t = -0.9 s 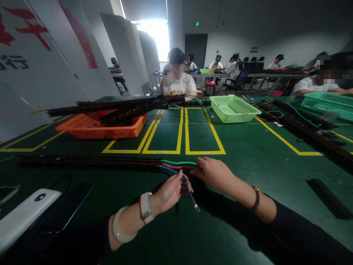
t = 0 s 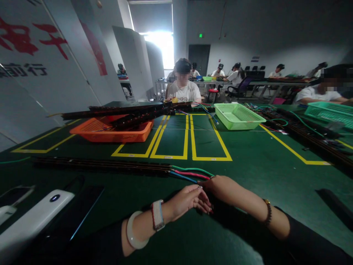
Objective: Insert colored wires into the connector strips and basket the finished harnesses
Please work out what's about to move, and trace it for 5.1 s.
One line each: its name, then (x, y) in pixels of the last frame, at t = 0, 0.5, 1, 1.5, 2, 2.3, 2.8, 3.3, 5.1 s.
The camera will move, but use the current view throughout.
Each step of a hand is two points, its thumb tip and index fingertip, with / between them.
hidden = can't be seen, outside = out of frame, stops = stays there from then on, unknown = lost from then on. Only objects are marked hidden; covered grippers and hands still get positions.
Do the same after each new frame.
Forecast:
left hand: (203, 188)/(207, 199) (205, 190)/(208, 199) (199, 182)/(210, 193) (189, 173)/(194, 177) (189, 175)/(193, 179) (189, 173)/(197, 178) (191, 174)/(201, 180) (190, 175)/(199, 180) (197, 183)/(203, 188)
right hand: (209, 188)/(199, 188) (194, 181)/(191, 169) (194, 178)/(194, 177) (194, 180)/(195, 182) (198, 183)/(198, 181) (204, 183)/(202, 182) (201, 164)/(206, 163) (202, 172)/(211, 171) unknown

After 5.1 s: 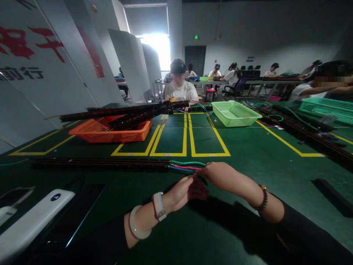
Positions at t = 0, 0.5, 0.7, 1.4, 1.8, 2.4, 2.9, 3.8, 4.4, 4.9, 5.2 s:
left hand: (197, 177)/(203, 182) (201, 180)/(204, 184) (201, 179)/(204, 186) (200, 180)/(204, 185) (199, 179)/(205, 184) (187, 166)/(194, 171) (188, 167)/(196, 172) (190, 169)/(198, 172) (190, 168)/(197, 172) stops

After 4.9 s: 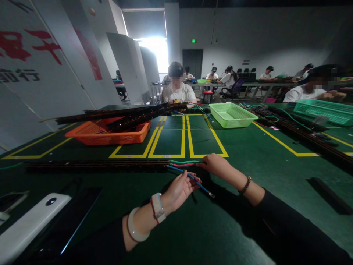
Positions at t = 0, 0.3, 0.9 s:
left hand: (187, 170)/(194, 174) (188, 172)/(193, 174) (197, 176)/(204, 191)
right hand: (197, 165)/(206, 168) (197, 168)/(205, 170) (205, 174)/(196, 176)

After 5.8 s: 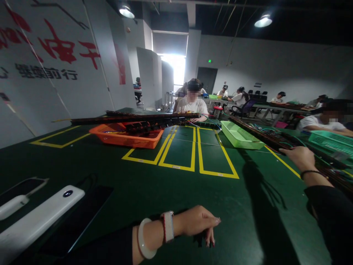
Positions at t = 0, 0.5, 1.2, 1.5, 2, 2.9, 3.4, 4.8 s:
long black connector strip with green, red and blue wires: (259, 135) (255, 135) (250, 128) (248, 132) (249, 135) (258, 139) stops
short black connector strip with yellow, green and blue wires: (145, 129) (145, 129) (145, 129) (145, 129) (145, 129) (145, 129) (147, 128) (135, 103)
left hand: (222, 218)/(209, 239) (223, 217)/(210, 239) (221, 216)/(208, 237) (222, 214)/(208, 237) (223, 218)/(210, 239) (180, 138)/(181, 126) (172, 126)/(172, 121) (150, 102)/(139, 81)
right hand: (280, 149)/(289, 152) (270, 148)/(279, 151) (263, 136)/(270, 136) (259, 145)/(263, 146) (262, 150)/(267, 153) (197, 182)/(193, 169) (199, 182)/(194, 170) (201, 181)/(196, 171)

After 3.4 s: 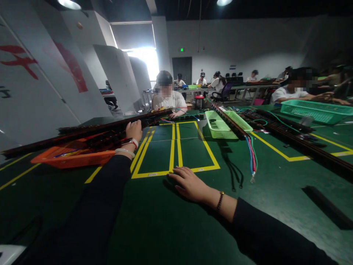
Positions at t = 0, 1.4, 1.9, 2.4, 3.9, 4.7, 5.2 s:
short black connector strip with yellow, green and blue wires: (110, 140) (76, 115) (106, 118) (118, 222) (163, 226) (181, 180) (175, 185)
left hand: (141, 130)/(141, 125) (92, 110)/(62, 86) (112, 127)/(110, 109) (147, 243)/(170, 227) outside (149, 234)/(151, 194) (140, 223)/(145, 200)
right hand: (177, 188)/(169, 176) (179, 185)/(173, 175) (179, 186)/(173, 175) (179, 185)/(174, 174) (163, 206)/(157, 215) (170, 195)/(166, 191) (167, 198)/(159, 196)

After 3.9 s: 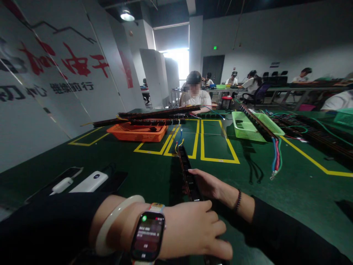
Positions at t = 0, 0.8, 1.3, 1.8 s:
short black connector strip with yellow, green and blue wires: (189, 183) (204, 159) (198, 163) (176, 163)
left hand: (212, 244)/(225, 248) (179, 185)/(181, 164) (172, 179)/(175, 168) (150, 164)/(157, 158)
right hand: (189, 172)/(184, 177) (196, 165)/(192, 163) (192, 168)/(186, 166) (181, 201)/(172, 200)

